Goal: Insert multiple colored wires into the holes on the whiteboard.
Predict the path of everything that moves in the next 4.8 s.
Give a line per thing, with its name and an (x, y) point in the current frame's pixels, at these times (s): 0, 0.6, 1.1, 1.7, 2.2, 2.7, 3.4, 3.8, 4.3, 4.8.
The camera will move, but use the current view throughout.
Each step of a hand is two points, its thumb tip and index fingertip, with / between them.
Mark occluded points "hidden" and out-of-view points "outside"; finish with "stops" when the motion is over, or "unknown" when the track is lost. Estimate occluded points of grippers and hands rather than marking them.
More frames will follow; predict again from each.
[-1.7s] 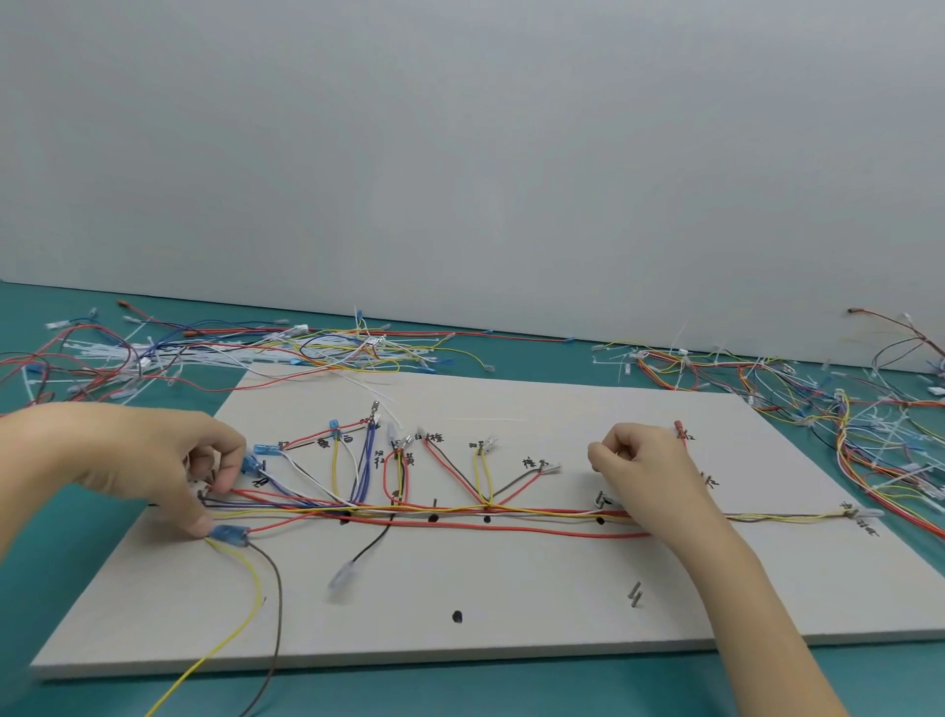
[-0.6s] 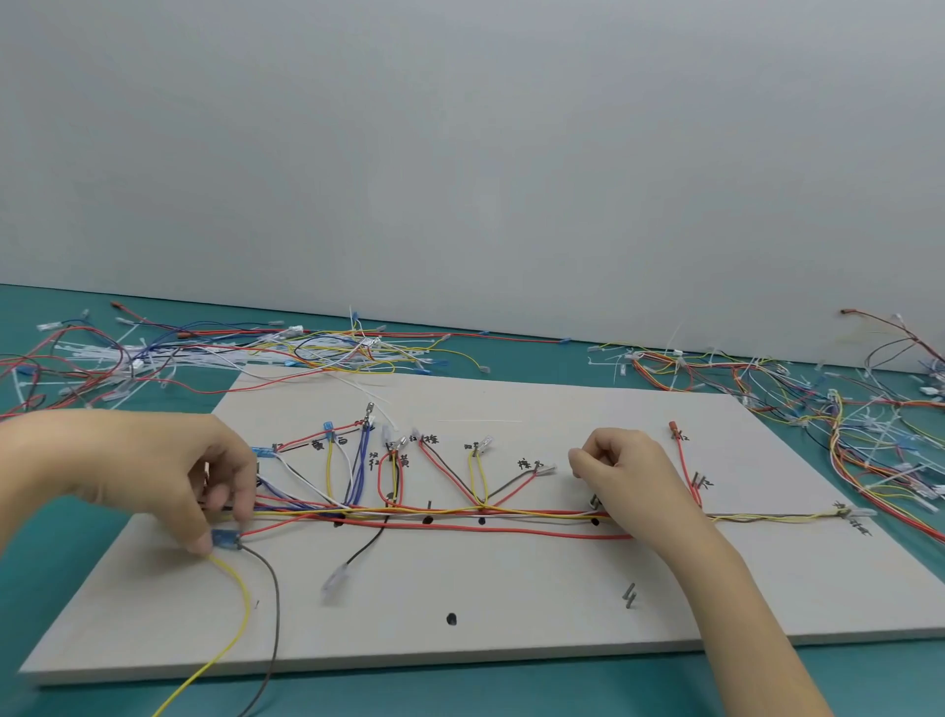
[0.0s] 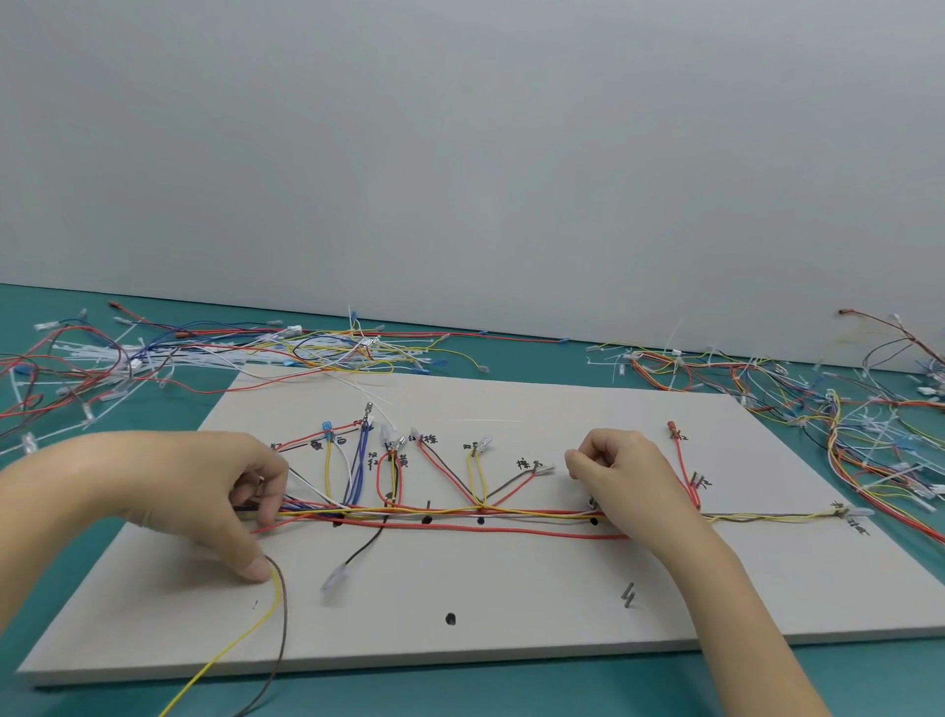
yellow wire with clear terminal: (236, 642) (238, 643) (271, 644) (452, 427) (447, 492) (450, 524) (451, 557) (430, 616) stops
brown wire with blue terminal: (285, 615) (307, 618) stops
left hand: (265, 580)/(267, 521) (266, 603)/(305, 563) (294, 619)/(302, 594) (390, 464)/(342, 503) (381, 482)/(364, 518) (248, 597)/(310, 555) (320, 644)/(349, 587) (327, 467)/(344, 465) (369, 387)/(383, 386) (368, 371)/(374, 376)
right hand: (572, 453)/(579, 479) (571, 454)/(578, 479) (568, 455)/(576, 481) (482, 437)/(452, 465) (562, 487)/(556, 501) (566, 515)/(576, 532) (575, 462)/(574, 474) (530, 456)/(531, 472) stops

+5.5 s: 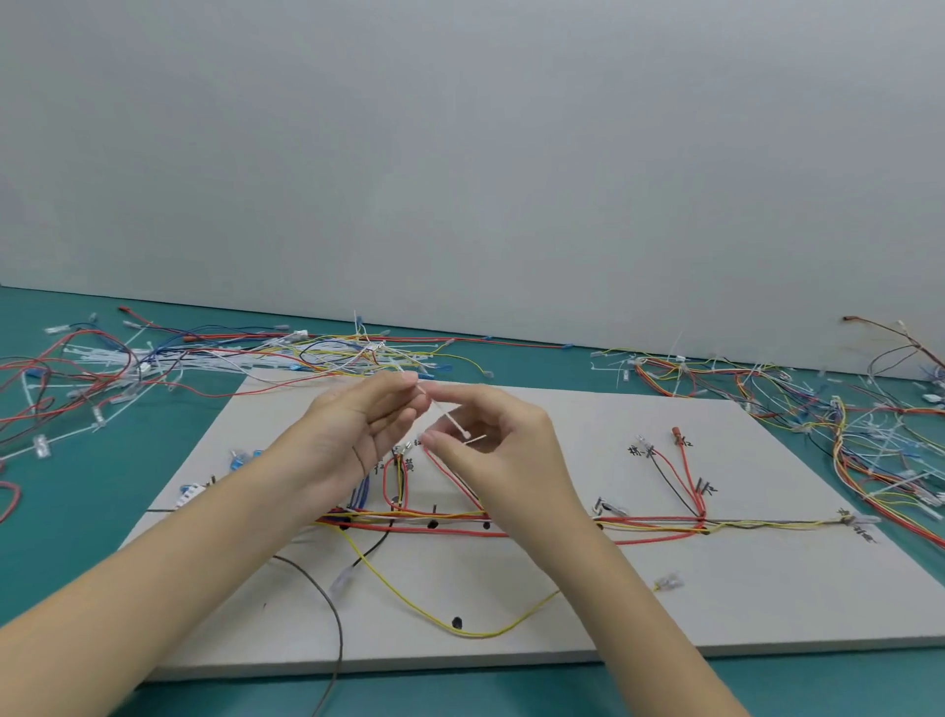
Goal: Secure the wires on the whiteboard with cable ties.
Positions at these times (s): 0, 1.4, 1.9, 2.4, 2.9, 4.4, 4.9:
white wiring board: (495, 516) (568, 517) stops
white cable tie: (452, 421) (489, 400) (437, 422) (439, 444) (468, 414) (414, 466) (414, 470)
left hand: (412, 376)/(417, 383) (303, 411)/(266, 456) (433, 446)/(427, 473) (440, 460)/(455, 476) (405, 522)/(403, 510) (429, 565)/(414, 523) (427, 526)/(409, 536)
right hand: (429, 431)/(419, 392) (482, 408)/(472, 409) (451, 406)/(439, 395) (452, 406)/(441, 403) (468, 406)/(460, 396) (416, 460)/(409, 451) (418, 457)/(409, 450)

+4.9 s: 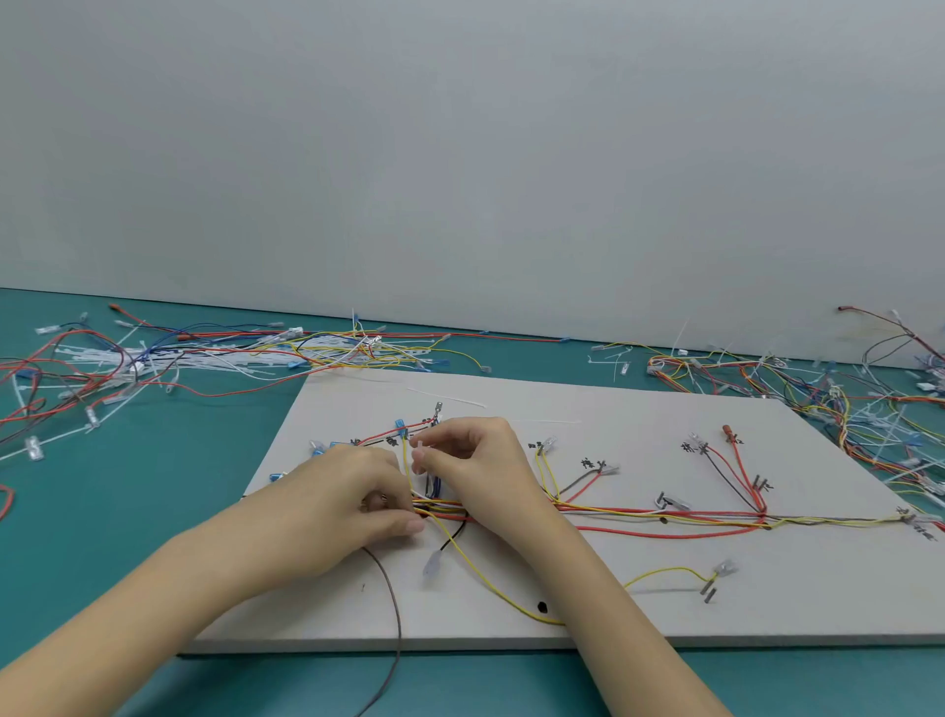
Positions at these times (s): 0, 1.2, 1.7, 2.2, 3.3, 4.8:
white cable tie: (412, 466) (435, 478) (409, 477) (414, 472) (415, 471) (423, 482)
left hand: (427, 521)/(409, 532) (433, 511)/(435, 482) (423, 487)/(417, 479) (419, 484)/(397, 470) (422, 486)/(396, 478) (420, 487)/(421, 491)
right hand: (416, 453)/(407, 446) (423, 455)/(419, 462) stops

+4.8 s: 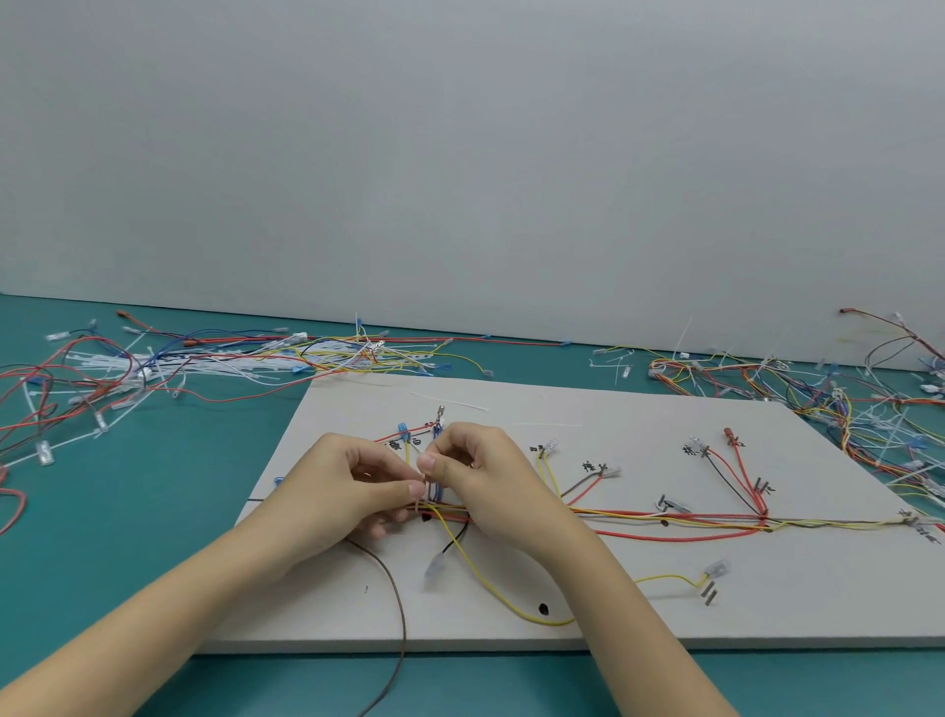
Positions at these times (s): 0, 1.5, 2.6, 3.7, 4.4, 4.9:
brown wire with blue terminal: (402, 609) (402, 609) (402, 609) (400, 607) (423, 606) (424, 606)
left hand: (423, 490)/(423, 494) (415, 507)/(417, 521) (340, 463)/(317, 468) (349, 544)/(342, 521) (378, 546)/(353, 525) (378, 544)/(358, 525)
right hand: (417, 453)/(421, 470) (409, 470)/(421, 473) (431, 443)/(436, 473) (447, 536)/(456, 524) (500, 410)/(492, 418) (499, 402)/(492, 405)

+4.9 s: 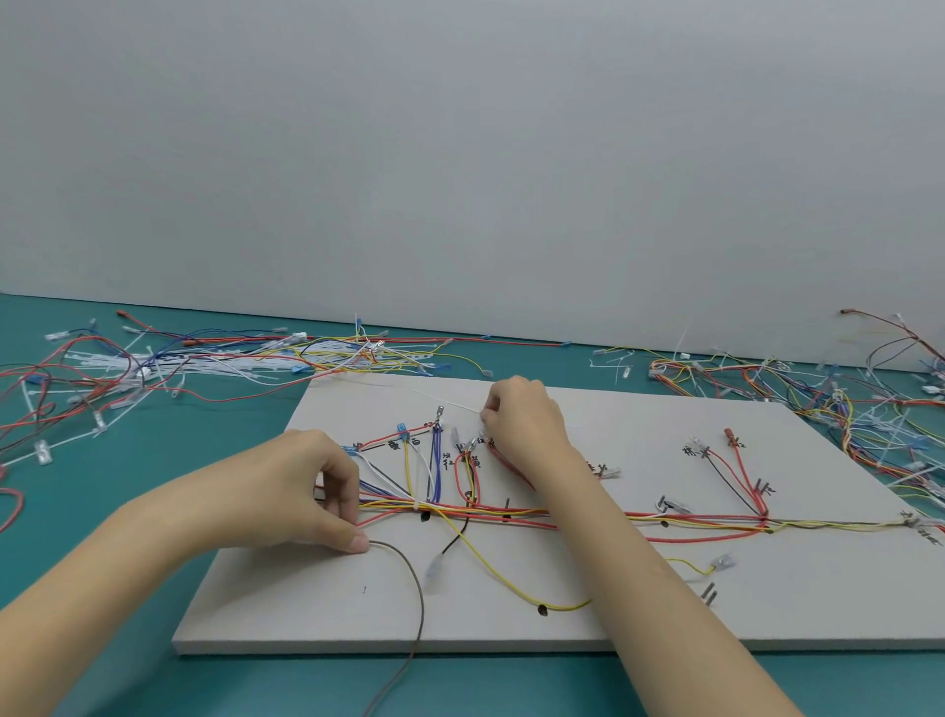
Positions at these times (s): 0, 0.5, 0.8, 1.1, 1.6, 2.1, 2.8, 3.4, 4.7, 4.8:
white cable tie: (459, 407) (509, 428) (514, 461) (533, 486) (512, 485) (498, 482) (490, 468) (486, 467) (469, 456) (469, 456)
left hand: (376, 544)/(356, 525) (410, 444)/(415, 448) (451, 447)/(455, 480) (448, 422)/(455, 473) (461, 488)/(464, 482) (460, 493)/(451, 496) (464, 497)/(452, 488) (436, 461)/(437, 466) (464, 467)/(460, 451) (461, 466)/(453, 447)
right hand: (498, 402)/(491, 405) (512, 411)/(508, 417) (540, 446)/(536, 452) (586, 481)/(592, 492) (553, 484)/(558, 489) (522, 460)/(525, 468) (505, 439)/(512, 443) (499, 448)/(506, 450) (474, 449)/(478, 452) (473, 449)/(476, 455)

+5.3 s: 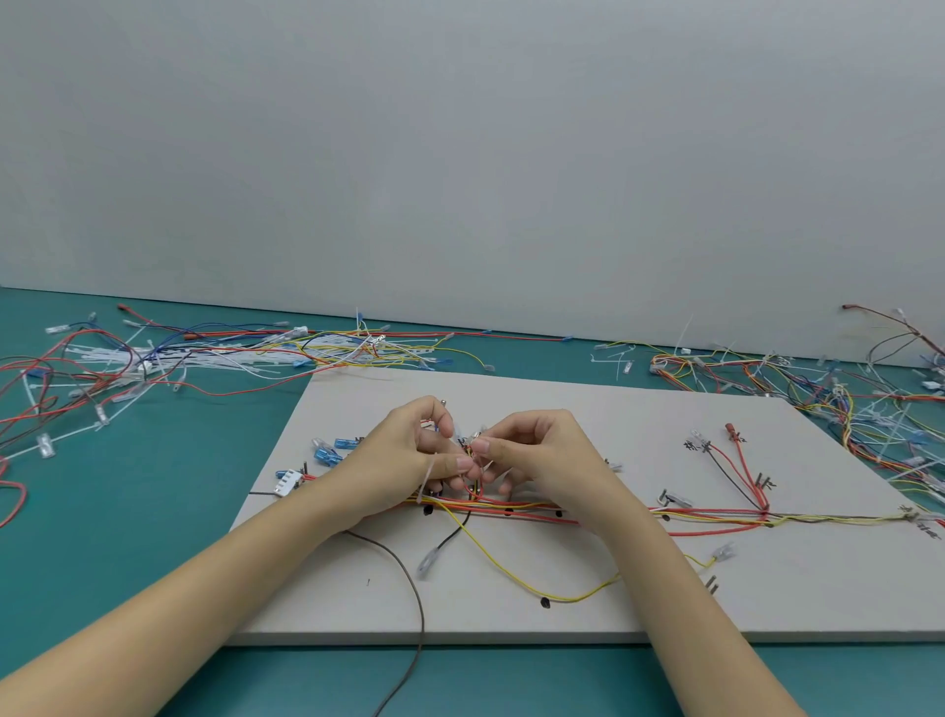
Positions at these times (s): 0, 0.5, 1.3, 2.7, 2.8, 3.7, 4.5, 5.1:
left hand: (468, 460)/(445, 435) (465, 458)/(446, 437) (465, 460)/(438, 439) (472, 468)/(475, 471) (471, 473)/(472, 474) (462, 470)/(454, 488) (470, 472)/(455, 472) (469, 477)/(456, 483)
right hand: (474, 444)/(475, 449) (471, 448)/(474, 457) (473, 453)/(474, 462) (486, 426)/(493, 441) (489, 421)/(496, 436) (462, 440)/(483, 461) (472, 414)/(483, 440) (481, 398)/(490, 421)

